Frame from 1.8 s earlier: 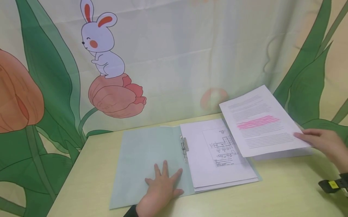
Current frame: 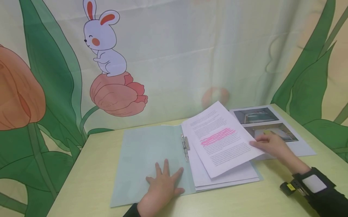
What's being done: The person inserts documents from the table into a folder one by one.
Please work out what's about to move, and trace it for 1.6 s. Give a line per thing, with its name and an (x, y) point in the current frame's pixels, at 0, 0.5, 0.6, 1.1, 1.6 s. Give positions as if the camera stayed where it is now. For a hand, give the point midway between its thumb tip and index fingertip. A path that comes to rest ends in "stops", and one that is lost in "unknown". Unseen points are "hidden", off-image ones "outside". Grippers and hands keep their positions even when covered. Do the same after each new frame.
text sheet with pink highlighting: (220, 138) (219, 143) (218, 144) (216, 148) (215, 148)
right hand: (249, 142) (247, 144) (247, 144) (243, 152) (243, 156)

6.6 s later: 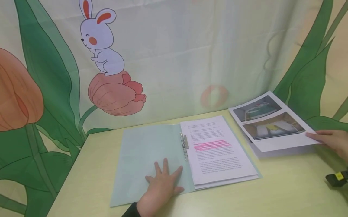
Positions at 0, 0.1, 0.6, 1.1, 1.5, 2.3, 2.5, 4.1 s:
photo sheet with green and yellow pictures: (269, 122) (268, 122) (254, 122) (231, 127) (223, 130) (219, 140) (219, 141) (213, 147)
right hand: (309, 130) (308, 131) (292, 129) (266, 130) (256, 131) (248, 138) (246, 138) (238, 154)

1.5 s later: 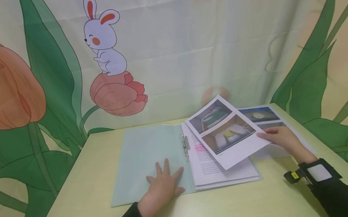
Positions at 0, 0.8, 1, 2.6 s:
photo sheet with green and yellow pictures: (224, 131) (220, 142) (220, 142) (214, 148)
right hand: (257, 132) (249, 139) (247, 139) (239, 156)

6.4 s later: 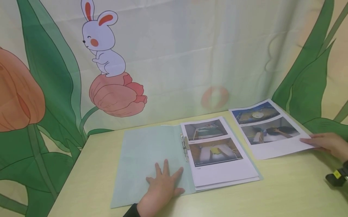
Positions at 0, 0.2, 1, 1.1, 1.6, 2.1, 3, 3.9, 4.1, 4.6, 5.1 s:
photo sheet with blue picture and round dial: (267, 128) (266, 128) (260, 126) (257, 126) (243, 128) (226, 134) (216, 141) (214, 147) stops

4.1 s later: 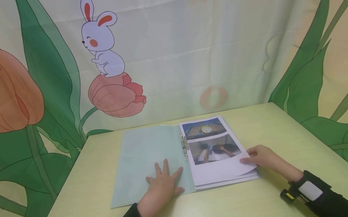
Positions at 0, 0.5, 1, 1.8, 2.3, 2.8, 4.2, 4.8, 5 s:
right hand: (240, 158) (242, 160) (244, 162) (196, 133) (182, 131) (180, 134) (181, 131) (181, 136) (182, 138)

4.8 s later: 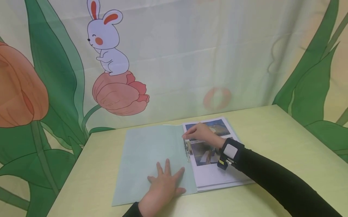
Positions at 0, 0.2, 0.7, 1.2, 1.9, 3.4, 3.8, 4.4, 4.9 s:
metal lever clip of the folder: (188, 146) (188, 148) (189, 150) (190, 152) (190, 154) (190, 150) stops
right hand: (183, 136) (184, 138) (185, 143) (184, 147) (183, 147) (187, 149) stops

